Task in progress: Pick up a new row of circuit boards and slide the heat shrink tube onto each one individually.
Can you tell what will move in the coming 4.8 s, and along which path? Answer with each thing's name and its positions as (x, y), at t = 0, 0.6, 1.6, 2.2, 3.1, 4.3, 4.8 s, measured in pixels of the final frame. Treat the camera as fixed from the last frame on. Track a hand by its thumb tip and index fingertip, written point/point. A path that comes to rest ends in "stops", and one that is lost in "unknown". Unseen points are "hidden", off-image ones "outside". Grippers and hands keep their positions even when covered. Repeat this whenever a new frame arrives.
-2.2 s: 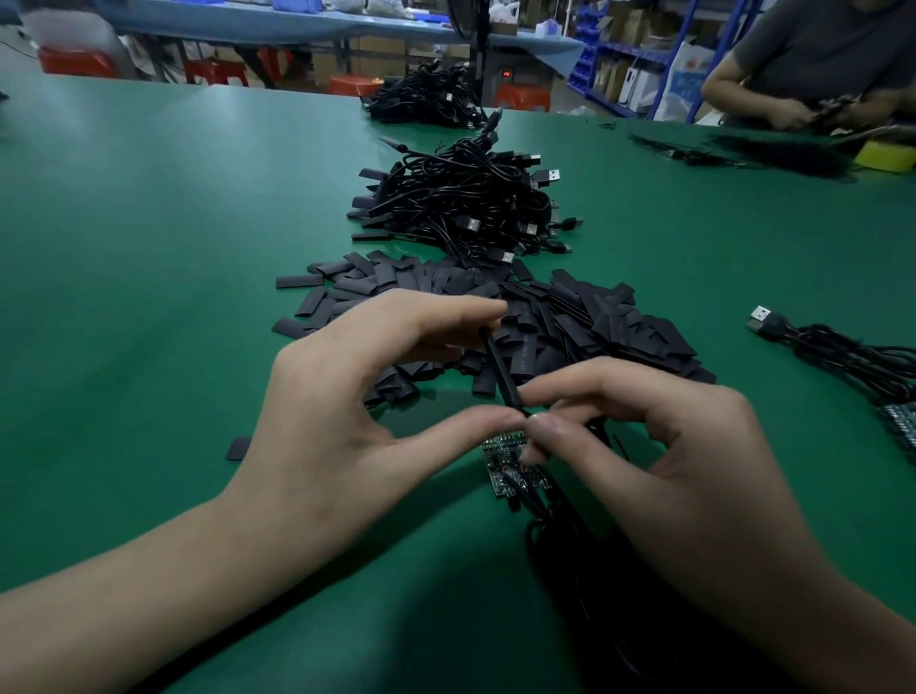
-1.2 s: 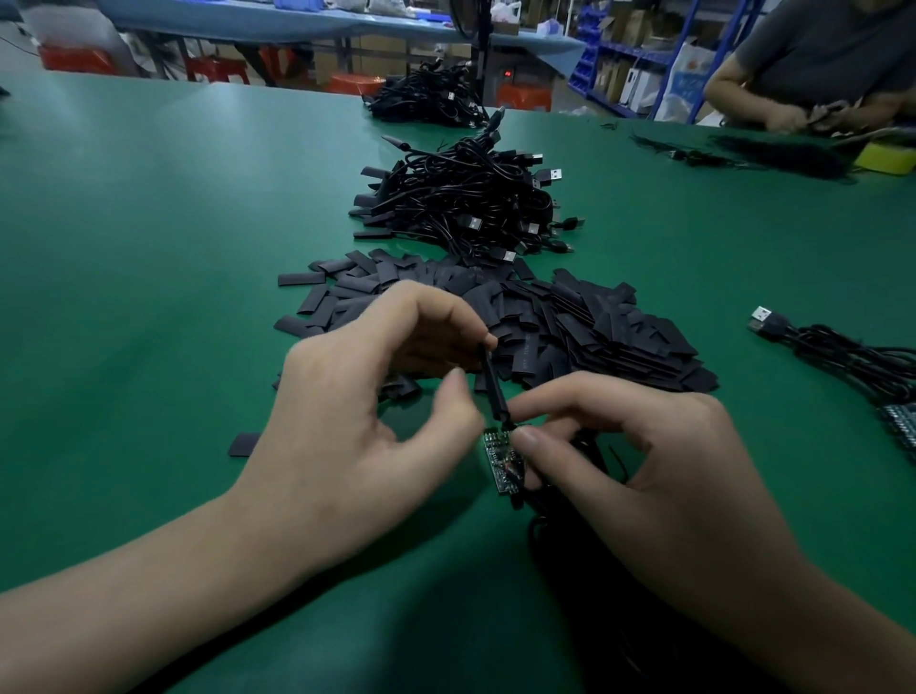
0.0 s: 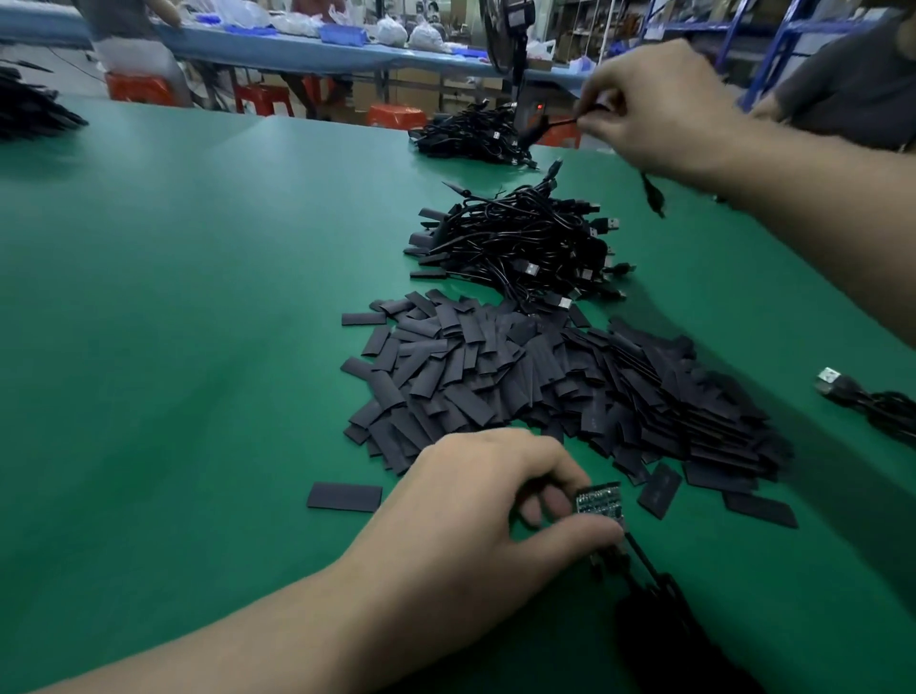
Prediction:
black USB cable with circuit board: (608, 122) (498, 249) hidden hidden hidden hidden hidden
black USB cable with circuit board: (637, 594) (620, 568) (634, 555) (760, 562) (655, 547) (705, 533) (679, 536)
black USB cable with circuit board: (651, 598) (634, 570) (641, 575) (680, 628) stops
black USB cable with circuit board: (644, 608) (627, 582) (618, 599) (616, 609) stops
black heat shrink tube: (531, 134) (445, 277) (463, 286) stops
black heat shrink tube: hidden hidden hidden hidden hidden (552, 450) (560, 473)
left hand: (644, 530)/(593, 494) (602, 482)/(586, 471) (604, 476)/(594, 453) (564, 389)/(569, 394) (472, 416)/(481, 405) (568, 476)/(560, 439) (578, 495)/(569, 460)
right hand: (579, 120)/(578, 114) (526, 220)/(514, 248) (594, 461)/(611, 493) (700, 427)/(692, 498) (610, 471)/(621, 500) (646, 450)/(644, 479) (610, 480)/(617, 505)

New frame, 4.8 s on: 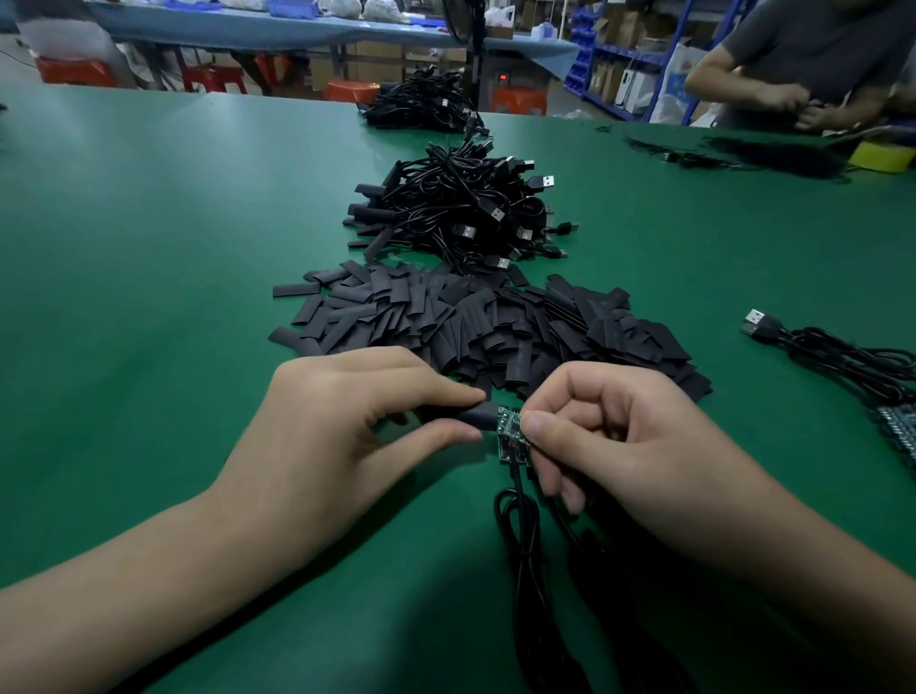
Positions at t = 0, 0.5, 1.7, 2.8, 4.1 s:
black USB cable with circuit board: (580, 465) (569, 451) (570, 422) (558, 429) (555, 449)
black heat shrink tube: (465, 415) (474, 428) (470, 369) (478, 376) (477, 395)
left hand: (481, 433)/(476, 403) (501, 434)/(495, 410) (475, 383)/(469, 301) (502, 425)/(484, 313) (462, 413)/(500, 354)
right hand: (520, 420)/(525, 443) (513, 433)/(534, 416) (512, 401)/(524, 429) (509, 418)/(501, 422) (499, 426)/(497, 451)

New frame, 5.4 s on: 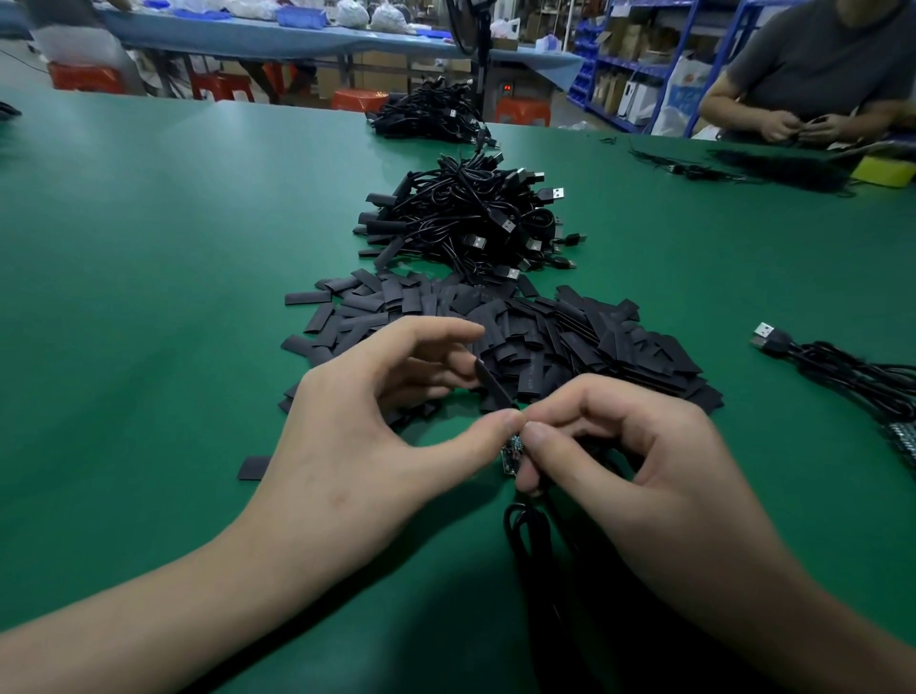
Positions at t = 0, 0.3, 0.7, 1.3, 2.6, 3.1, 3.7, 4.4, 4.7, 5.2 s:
black USB cable with circuit board: (580, 451) (548, 451) (553, 423) (518, 96) (493, 154) stops
black USB cable with circuit board: (592, 563) (592, 563) (592, 563) (592, 563) (550, 571) (543, 576) (607, 544) (641, 519) (640, 518) (637, 530)
black USB cable with circuit board: (531, 551) (531, 551) (531, 551) (531, 551) (512, 563) (507, 565) (496, 591) (500, 597) stops
black heat shrink tube: (495, 385) (471, 363) (457, 345) (464, 95) hidden hidden hidden hidden hidden hidden
black heat shrink tube: hidden hidden hidden hidden hidden hidden hidden hidden (335, 342) (507, 445)
left hand: (517, 425)/(493, 335) (493, 394)/(461, 317) (478, 374)/(449, 304) (567, 501)/(532, 392) (511, 430)/(515, 422) (510, 433)/(519, 431) (529, 480)/(529, 429) (347, 368)/(359, 361) (350, 323)/(358, 327) (513, 425)/(535, 422)
right hand: (526, 431)/(519, 445) (514, 462)/(507, 432) (521, 448)/(513, 426) (499, 104)/(499, 98) (509, 444)/(509, 462) (515, 456)/(516, 476) (601, 379)/(590, 418) (563, 396)/(548, 429) (565, 401)/(550, 430) (535, 423)/(548, 455)

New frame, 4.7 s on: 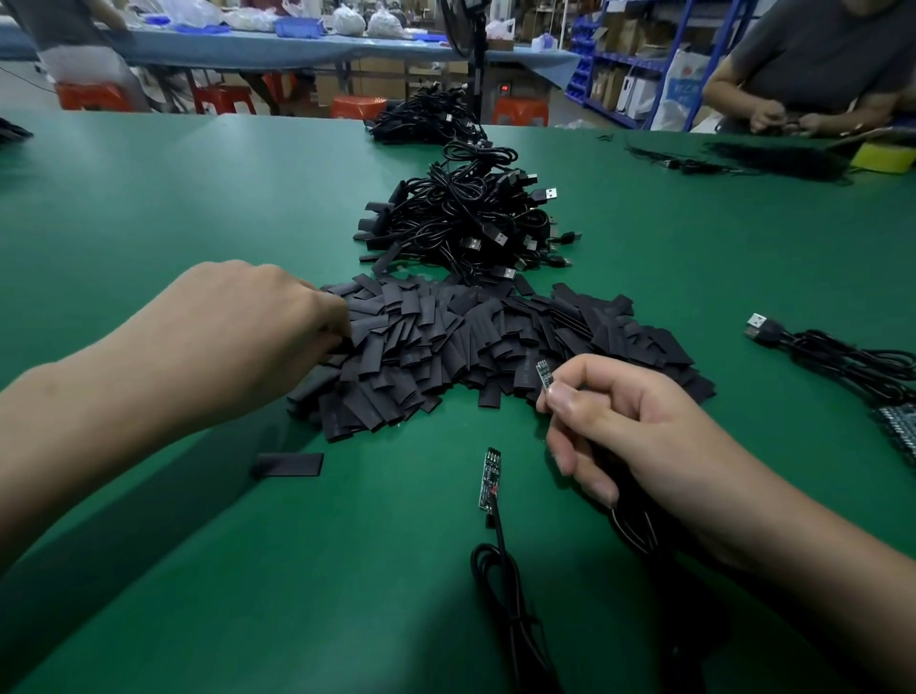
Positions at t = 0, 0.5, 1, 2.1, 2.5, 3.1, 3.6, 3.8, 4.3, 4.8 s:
black USB cable with circuit board: (630, 501) (626, 512) (628, 497) (608, 484) (598, 484) (589, 441) (588, 440) (587, 447) (576, 452) (573, 459)
black heat shrink tube: (338, 343) (500, 435) (472, 407) (487, 441) (491, 454) (479, 421) (481, 418) (488, 405) (493, 378) (493, 378)
left hand: (350, 325)/(359, 329) (505, 415)/(527, 412) (497, 432)/(503, 394) (494, 455)/(508, 423) (520, 469)/(525, 436) (500, 430)/(502, 402) (501, 427)/(504, 399) (499, 415)/(500, 379) (510, 423)/(492, 325) (505, 418)/(489, 331)
right hand: (554, 391)/(542, 420) (527, 413)/(539, 443) (554, 390)/(534, 431) (534, 436)/(533, 479) (520, 444)/(529, 483) (530, 437)/(534, 424) (522, 432)/(541, 409) (527, 427)/(532, 440) (519, 437)/(515, 432) (517, 434)/(522, 419)

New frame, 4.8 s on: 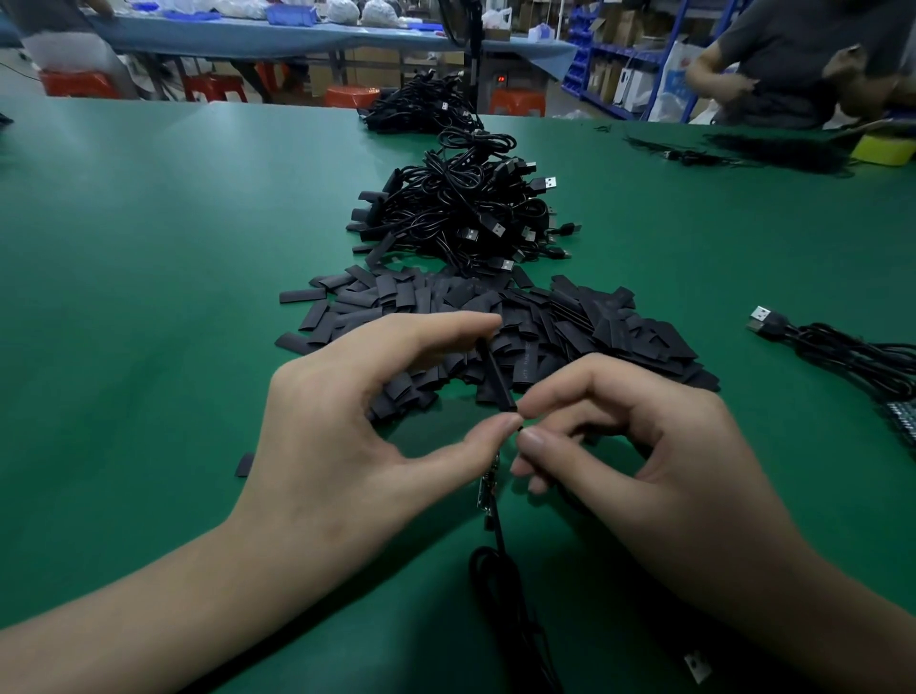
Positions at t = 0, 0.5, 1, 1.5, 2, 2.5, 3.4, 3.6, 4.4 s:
black USB cable with circuit board: (577, 458) (581, 463) (572, 449) (689, 238) (461, 134) (481, 144) stops
black USB cable with circuit board: (495, 580) (495, 580) (495, 580) (495, 580) (494, 569) (506, 468) (572, 435) (573, 438) (599, 421)
black heat shrink tube: (494, 373) (500, 373) (489, 364) (572, 145) (443, 113) (473, 123) stops
black heat shrink tube: hidden hidden hidden hidden hidden hidden hidden (403, 331) (519, 403)
left hand: (507, 416)/(490, 323) (516, 414)/(496, 305) (507, 417)/(483, 298) (535, 448)/(497, 416) (515, 442)/(505, 445) (485, 341)/(482, 342) (435, 324)/(412, 309) (432, 328)/(422, 319) (533, 424)/(528, 381)
right hand: (518, 432)/(525, 416) (528, 428)/(517, 409) (515, 439)/(510, 402) (633, 178)/(619, 191) (456, 121)/(466, 121) (497, 397)/(478, 442) (537, 389)/(539, 439) (536, 389)/(538, 439) (542, 386)/(545, 428)

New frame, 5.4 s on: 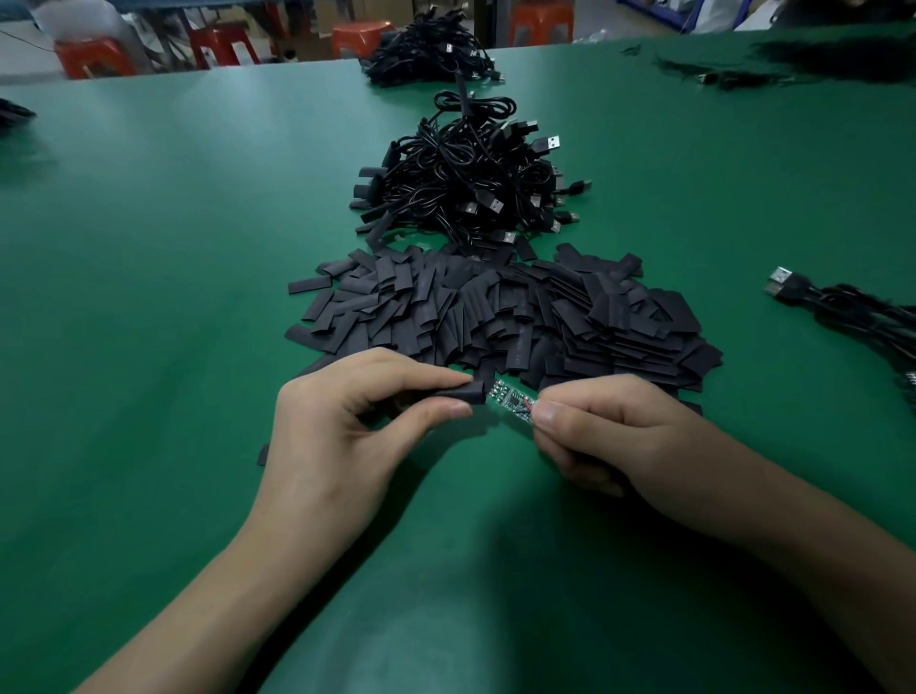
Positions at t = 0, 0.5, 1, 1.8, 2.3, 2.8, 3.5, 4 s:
black USB cable with circuit board: (565, 429) (553, 468) (562, 454) (569, 459) (558, 419) (555, 427) (557, 422) (550, 431)
black heat shrink tube: (455, 392) (468, 432) (480, 437) (484, 443) (476, 380) (478, 375) (482, 371) (477, 384)
left hand: (464, 402)/(465, 375) (472, 434)/(482, 403) (492, 443)/(496, 423) (497, 446)/(500, 418) (473, 393)/(468, 332) (496, 402)/(451, 320) (487, 402)/(465, 316) (466, 399)/(476, 352)
right hand: (528, 409)/(583, 469) (515, 451)/(583, 490) (510, 442)/(540, 488) (518, 453)/(536, 463) (517, 416)/(528, 430) (509, 418)/(510, 421) (515, 422)/(516, 434) (504, 430)/(504, 437)

